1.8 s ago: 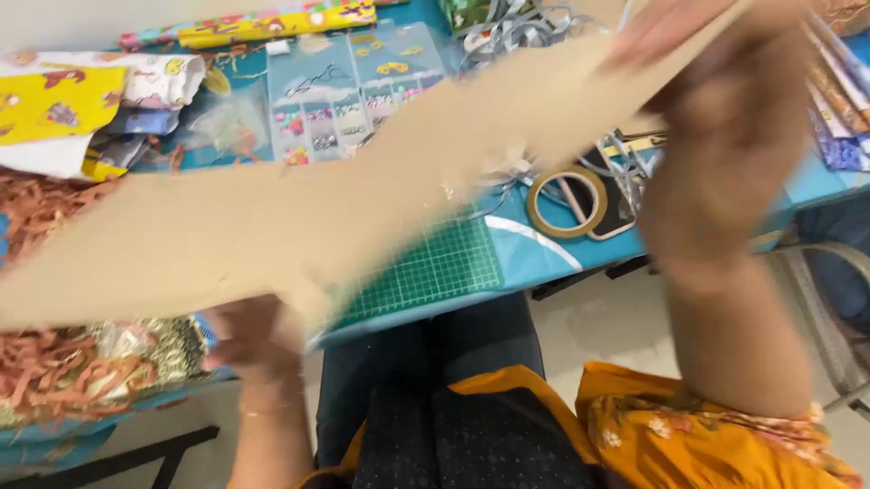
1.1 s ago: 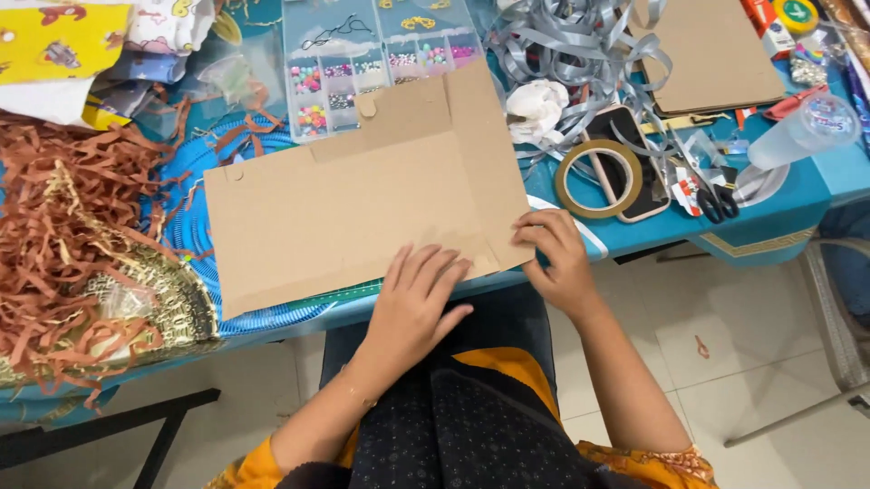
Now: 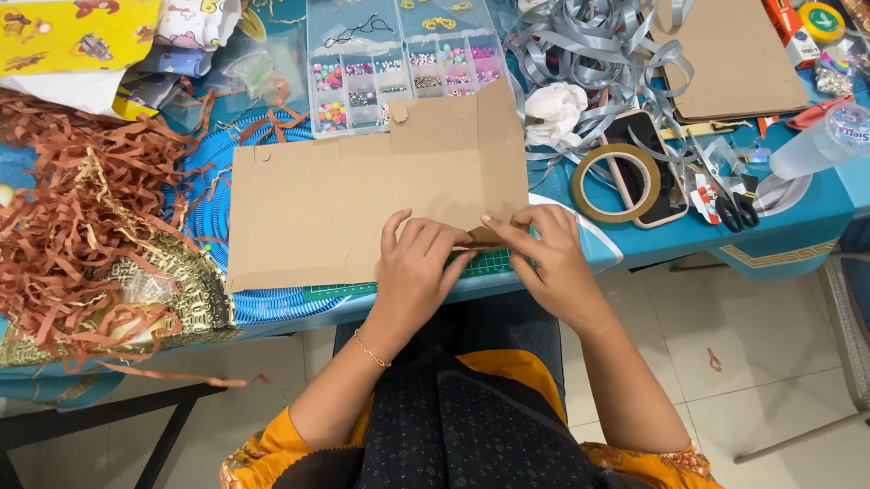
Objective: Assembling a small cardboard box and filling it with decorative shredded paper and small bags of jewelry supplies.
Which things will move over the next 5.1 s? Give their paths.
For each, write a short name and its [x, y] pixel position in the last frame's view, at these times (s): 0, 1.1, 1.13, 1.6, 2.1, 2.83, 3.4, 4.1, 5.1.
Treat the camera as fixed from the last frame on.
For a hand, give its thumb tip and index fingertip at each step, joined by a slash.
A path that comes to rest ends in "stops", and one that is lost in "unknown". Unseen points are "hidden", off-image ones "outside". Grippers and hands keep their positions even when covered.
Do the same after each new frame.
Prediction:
left hand: [469, 251]/[467, 240] [476, 264]/[464, 281] [477, 263]/[464, 281] [479, 267]/[466, 289] [481, 255]/[470, 274] [481, 251]/[470, 274] [474, 249]/[474, 236] [482, 255]/[476, 247] [366, 250]/[363, 249]
right hand: [512, 240]/[494, 223] [487, 247]/[483, 250] [487, 248]/[483, 250] [490, 255]/[487, 257] [495, 250]/[489, 255] [494, 243]/[489, 246] [494, 280]/[488, 246] [498, 253]/[499, 249] [424, 270]/[417, 268]

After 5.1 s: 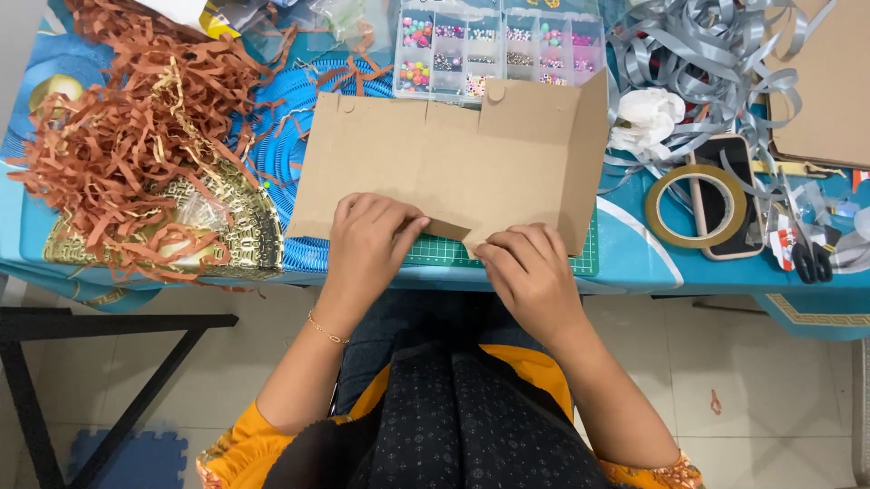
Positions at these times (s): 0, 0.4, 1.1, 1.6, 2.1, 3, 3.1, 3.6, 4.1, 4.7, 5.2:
brown cardboard box: [451, 166] [474, 166] [486, 164] [488, 166] [487, 165] [491, 165] [491, 165] [490, 163] [493, 168] stops
left hand: [424, 219]/[421, 218] [474, 220]/[471, 220] [497, 226]/[490, 225] [498, 224]/[488, 224] [482, 260]/[491, 218] [472, 244]/[490, 226] [472, 243]/[490, 227] [469, 243]/[488, 227] [480, 238]/[494, 231] [492, 241]/[508, 238] [494, 252]/[507, 240]
right hand: [482, 253]/[476, 249] [490, 248]/[489, 249] [500, 243]/[498, 248] [499, 243]/[501, 250] [509, 237]/[509, 226] [519, 249]/[519, 236] [519, 248]/[520, 236] [535, 235]/[525, 216] [519, 227]/[513, 236] [524, 232]/[514, 239] [568, 271]/[565, 250]

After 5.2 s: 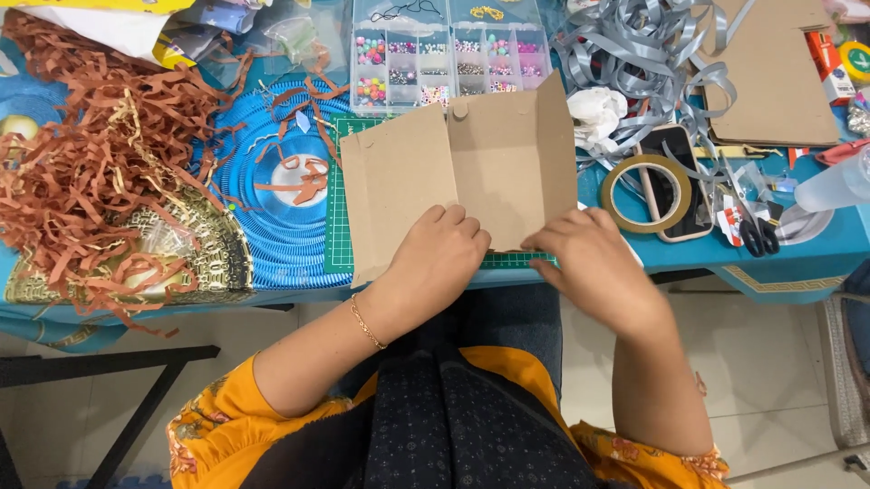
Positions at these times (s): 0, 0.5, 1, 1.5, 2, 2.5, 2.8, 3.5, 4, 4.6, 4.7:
brown cardboard box: [458, 177] [479, 174] [466, 166] [462, 165] [469, 159] [485, 151] [474, 163] [459, 158] [468, 164] stops
left hand: [462, 256]/[474, 244] [481, 276]/[494, 235] [487, 298]/[461, 243] [483, 291]/[435, 231] [461, 262]/[403, 203] [402, 147]/[410, 156] [432, 160]/[404, 121] [470, 257]/[459, 252] [453, 244]/[447, 241] stops
right hand: [533, 267]/[529, 248] [551, 259]/[547, 231] [590, 159]/[598, 130] [588, 123]/[580, 108] [593, 236]/[632, 200] [534, 286]/[607, 253] [507, 280]/[508, 265] [494, 280]/[485, 268] [471, 283]/[464, 280] [505, 233]/[493, 218] [503, 241]/[488, 228]

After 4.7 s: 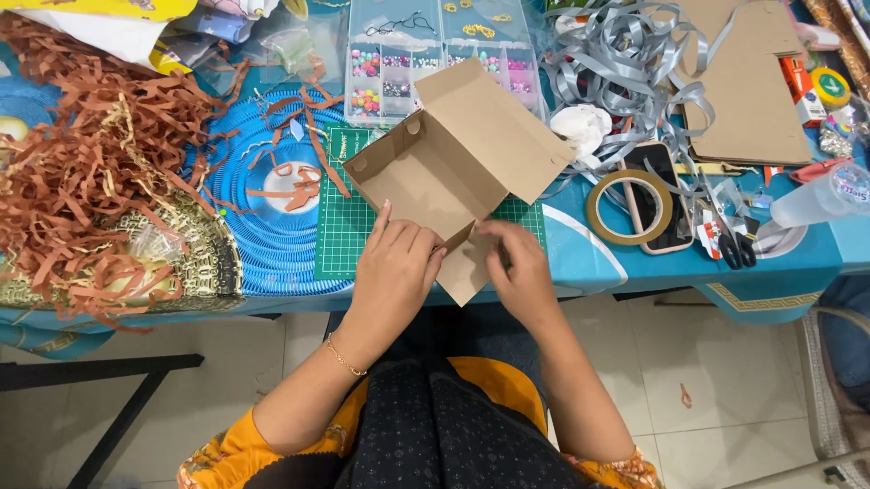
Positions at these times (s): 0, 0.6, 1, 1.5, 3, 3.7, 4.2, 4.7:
brown cardboard box: [455, 168] [458, 169] [468, 166] [469, 166] [475, 160] [470, 166] [467, 169] [473, 175]
left hand: [443, 248]/[435, 246] [438, 246]/[432, 242] [440, 247]/[433, 248] [440, 244]/[436, 249] [493, 224]/[476, 201] [494, 213]/[490, 218] [501, 234]/[495, 225] [469, 197]/[461, 184]
right hand: [492, 245]/[478, 232] [461, 275]/[456, 269] [451, 260]/[449, 264] [448, 259]/[450, 264] [541, 237]/[536, 228] [507, 231]/[501, 235] [504, 226]/[503, 236] [518, 223]/[510, 237]

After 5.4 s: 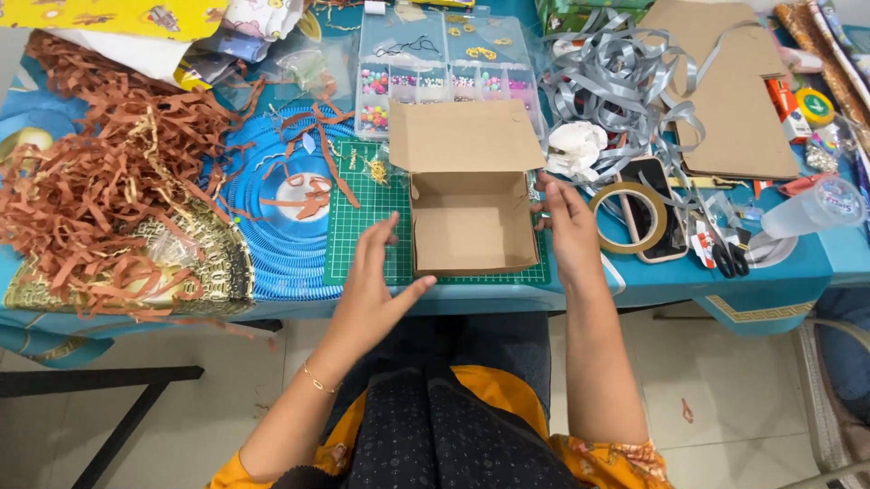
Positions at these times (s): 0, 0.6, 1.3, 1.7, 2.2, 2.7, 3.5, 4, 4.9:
brown cardboard box: [468, 186] [462, 164] [455, 172] [438, 181] [442, 176] [440, 178] [432, 172] [439, 183] [470, 207]
left hand: [436, 281]/[402, 216] [390, 116]/[345, 87] [564, 98]/[521, 97] [540, 126]/[529, 105] [529, 125]/[526, 115] [532, 144]/[536, 121] [521, 183]/[522, 119] [347, 116]/[335, 79] [393, 182]/[390, 163]
right hand: [549, 183]/[538, 177] [530, 114]/[544, 84] [560, 115]/[542, 120] [549, 130]/[537, 122] [542, 133]/[534, 135] [544, 133]/[539, 136] [527, 137]/[528, 119] [528, 115]/[537, 93] [412, 179]/[414, 181]

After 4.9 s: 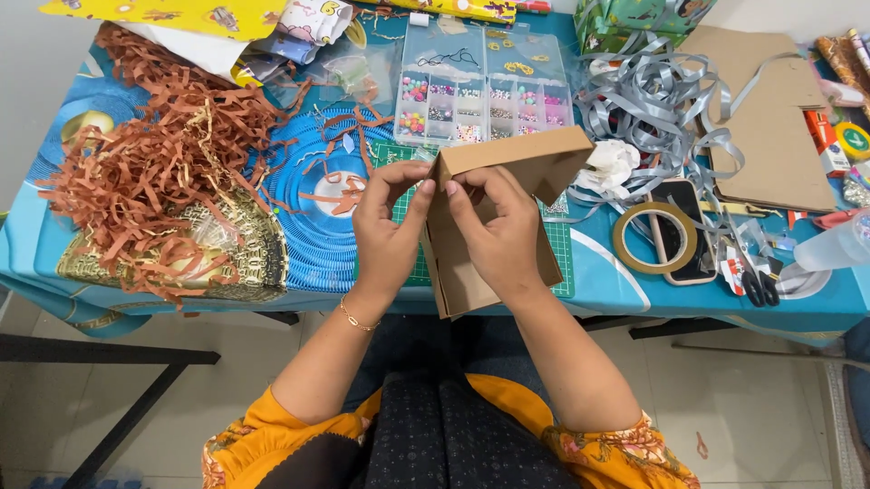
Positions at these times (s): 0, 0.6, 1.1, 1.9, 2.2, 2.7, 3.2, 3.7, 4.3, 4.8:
brown cardboard box: [500, 215] [502, 209] [507, 211] [524, 217] [527, 207] [518, 205] [493, 184] [435, 174] stops
bunch of rust-brown shredded paper: [174, 166] [174, 166] [174, 166] [174, 166] [174, 166] [174, 166] [174, 166] [174, 166] [192, 105] outside
left hand: [430, 185]/[429, 167] [432, 185]/[427, 186] [434, 187]/[433, 187] [452, 189]/[451, 181] [460, 182]/[464, 178] [454, 167]/[441, 176] [395, 243]/[391, 222] [159, 211]/[137, 201] [240, 200]/[172, 146] [217, 188]/[163, 116]
right hand: [450, 183]/[450, 185] [459, 183]/[456, 190] [465, 187]/[460, 192] [463, 185]/[457, 186] [474, 179]/[466, 186] [567, 236]/[556, 213] [496, 286]/[506, 272] [247, 207]/[208, 139] [249, 101]/[225, 83] outside

